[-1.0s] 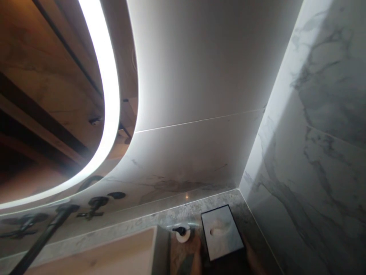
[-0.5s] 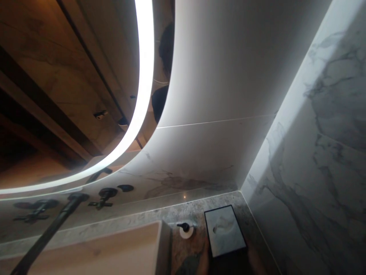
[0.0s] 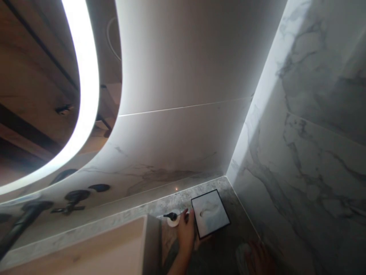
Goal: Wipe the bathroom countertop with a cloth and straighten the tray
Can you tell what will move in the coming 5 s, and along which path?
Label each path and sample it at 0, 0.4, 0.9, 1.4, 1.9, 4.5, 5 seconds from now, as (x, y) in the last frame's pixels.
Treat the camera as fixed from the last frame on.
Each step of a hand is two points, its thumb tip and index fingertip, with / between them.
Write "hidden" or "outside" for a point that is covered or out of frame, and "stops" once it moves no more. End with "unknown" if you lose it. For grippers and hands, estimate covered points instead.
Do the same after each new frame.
pale cleaning cloth: (247, 258) (252, 261) (252, 260) (251, 261) (248, 258) (200, 256) (231, 232)
left hand: (191, 211)/(190, 211) (194, 216)/(192, 213) (205, 212)/(209, 204) (213, 222)/(214, 212) (209, 218)/(207, 204) (184, 235)/(196, 237) (194, 229)/(194, 227)
right hand: (247, 252)/(247, 243) outside/(239, 251) (253, 272)/(240, 246) outside/(242, 245) (257, 273)/(240, 247) (210, 274)/(197, 255) (235, 240)/(227, 216)

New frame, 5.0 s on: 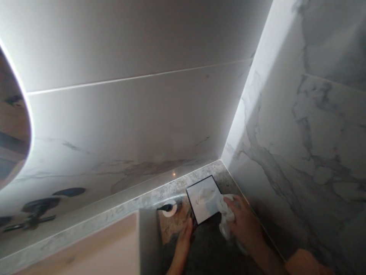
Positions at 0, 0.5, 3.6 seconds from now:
pale cleaning cloth: (228, 216) (222, 236) (223, 260)
left hand: (190, 218)/(190, 213) (198, 222)/(198, 216) outside
right hand: (232, 223)/(223, 201) (211, 245)/(199, 227) outside/(217, 248)

